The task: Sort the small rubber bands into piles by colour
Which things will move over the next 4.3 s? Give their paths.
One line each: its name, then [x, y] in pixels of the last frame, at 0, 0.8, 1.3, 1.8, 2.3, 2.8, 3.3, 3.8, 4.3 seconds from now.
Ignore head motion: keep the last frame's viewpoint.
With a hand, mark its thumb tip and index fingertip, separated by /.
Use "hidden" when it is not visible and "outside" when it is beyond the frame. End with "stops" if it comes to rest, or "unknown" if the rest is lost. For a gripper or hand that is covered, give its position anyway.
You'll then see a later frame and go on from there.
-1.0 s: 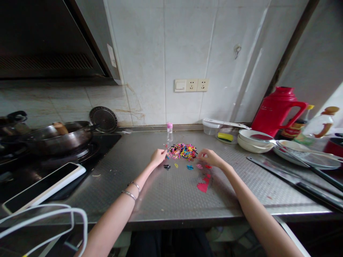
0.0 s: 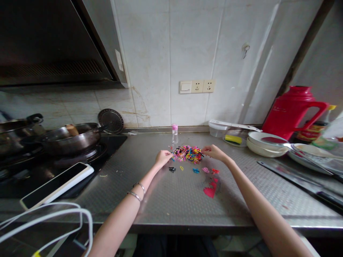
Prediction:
small yellow rubber band: hidden [173, 156] [173, 156] [182, 167] hidden hidden hidden hidden hidden
left hand: [173, 154]/[172, 157] [172, 155]/[172, 157] [173, 156]/[173, 157] [182, 167]/[184, 167] [174, 156]/[175, 158] [164, 148]/[164, 150] stops

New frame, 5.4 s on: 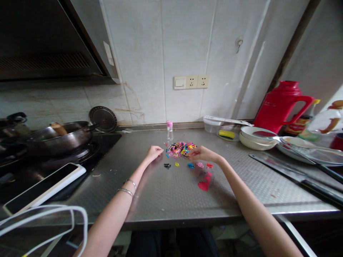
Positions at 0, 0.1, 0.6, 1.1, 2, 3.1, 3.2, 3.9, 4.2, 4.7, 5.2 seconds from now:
small blue rubber band: [167, 156] [167, 156] [167, 155] [174, 154] [180, 155] hidden hidden hidden hidden hidden hidden
small blue rubber band: hidden hidden hidden hidden hidden [169, 152] [170, 152] [173, 153] [191, 160] [195, 162] hidden
left hand: [163, 151]/[164, 152] [165, 152]/[165, 154] [166, 155]/[168, 157] [175, 155]/[175, 157] [181, 155]/[182, 157] [169, 152]/[169, 153] [170, 153]/[170, 153] [174, 153]/[174, 154] [192, 160]/[191, 161] [197, 162]/[195, 159] [171, 144]/[171, 145]
right hand: [193, 160]/[189, 158] [193, 157]/[190, 156] [196, 153]/[193, 153] [197, 153]/[194, 153] [195, 157]/[191, 153] [196, 154]/[192, 152] [196, 153]/[193, 152] [198, 151]/[194, 149] [199, 149]/[196, 148] [201, 150]/[197, 149] [199, 153]/[195, 153]

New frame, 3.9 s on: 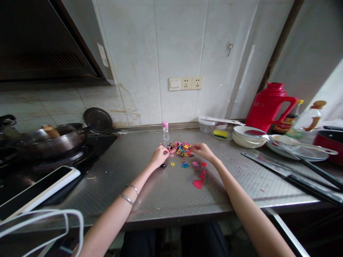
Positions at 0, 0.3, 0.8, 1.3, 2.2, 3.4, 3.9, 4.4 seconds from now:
small blue rubber band: [169, 153] [186, 160] [190, 162] hidden hidden hidden hidden hidden
small red rubber band: hidden hidden hidden hidden hidden [190, 156] [190, 154] [197, 155]
left hand: [170, 153]/[170, 154] [187, 160]/[186, 160] [192, 162]/[190, 158] [167, 145]/[167, 145] [171, 156]/[171, 155] [171, 155]/[170, 157] [180, 154]/[180, 155] [185, 158]/[185, 157]
right hand: [193, 150]/[189, 149] [194, 149]/[191, 148] [196, 150]/[192, 149] [194, 153]/[190, 152] [193, 155]/[192, 156] [192, 159]/[190, 158] [192, 154]/[190, 154] [199, 156]/[196, 157]

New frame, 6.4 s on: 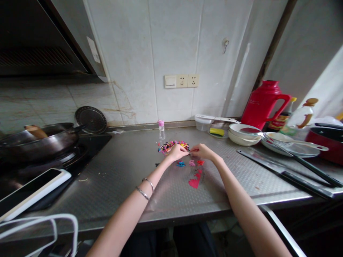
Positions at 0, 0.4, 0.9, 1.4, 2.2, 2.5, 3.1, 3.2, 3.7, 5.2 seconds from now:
small pink rubber band: hidden hidden hidden hidden [165, 154] [166, 156] [166, 153] [171, 152] [191, 161] hidden
left hand: [188, 153]/[188, 155] [166, 146]/[166, 148] [163, 150]/[163, 152] [161, 149]/[162, 151] [166, 155]/[166, 155] [168, 157]/[167, 155] [168, 153]/[167, 155] [170, 153]/[170, 154] [191, 162]/[191, 162] [178, 157]/[179, 158]
right hand: [194, 153]/[191, 153] [191, 154]/[190, 155] [193, 153]/[192, 155] [176, 151]/[175, 154] [175, 146]/[175, 148] [181, 144]/[181, 145] [184, 144]/[183, 145] [185, 143]/[184, 144] [189, 148]/[188, 149] [191, 151]/[190, 153]

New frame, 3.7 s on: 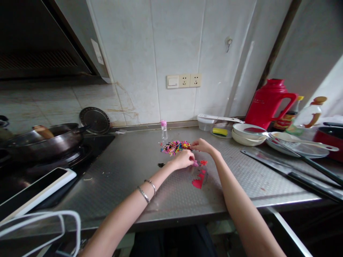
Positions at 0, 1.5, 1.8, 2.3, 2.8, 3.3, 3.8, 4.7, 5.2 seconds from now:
small red rubber band: hidden [181, 155] [189, 155] [205, 161] hidden hidden hidden hidden hidden
left hand: [194, 162]/[194, 162] [180, 157]/[182, 158] [188, 156]/[189, 157] [204, 163]/[204, 162] [177, 149]/[175, 153] [169, 150]/[169, 152] [168, 151]/[168, 152] [171, 155]/[170, 156] [172, 155]/[172, 157]
right hand: [191, 148]/[191, 149] [194, 151]/[193, 152] [197, 148]/[195, 149] [198, 146]/[196, 147] [192, 153]/[191, 153] [193, 155]/[192, 155] [196, 154]/[196, 156] [189, 149]/[187, 151] [189, 147]/[188, 149]

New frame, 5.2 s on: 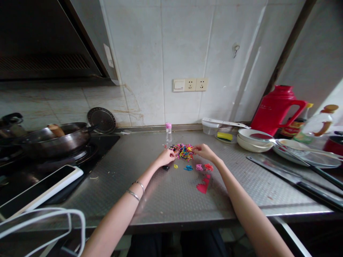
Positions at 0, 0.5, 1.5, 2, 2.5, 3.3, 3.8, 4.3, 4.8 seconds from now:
small pink rubber band: [176, 156] [197, 166] hidden hidden hidden hidden hidden hidden hidden
small red rubber band: hidden hidden [193, 157] [204, 157] hidden hidden hidden hidden hidden
left hand: [176, 158]/[176, 160] [196, 167]/[196, 168] [169, 151]/[170, 152] [169, 151]/[170, 153] [166, 153]/[167, 153] [165, 153]/[167, 155] [163, 149]/[164, 151] stops
right hand: [194, 151]/[192, 152] [196, 151]/[194, 153] [194, 158]/[193, 157] [205, 156]/[205, 157] [206, 151]/[206, 153] [197, 153]/[197, 156] [198, 154]/[198, 156] [197, 154]/[197, 157] [176, 151]/[175, 148]

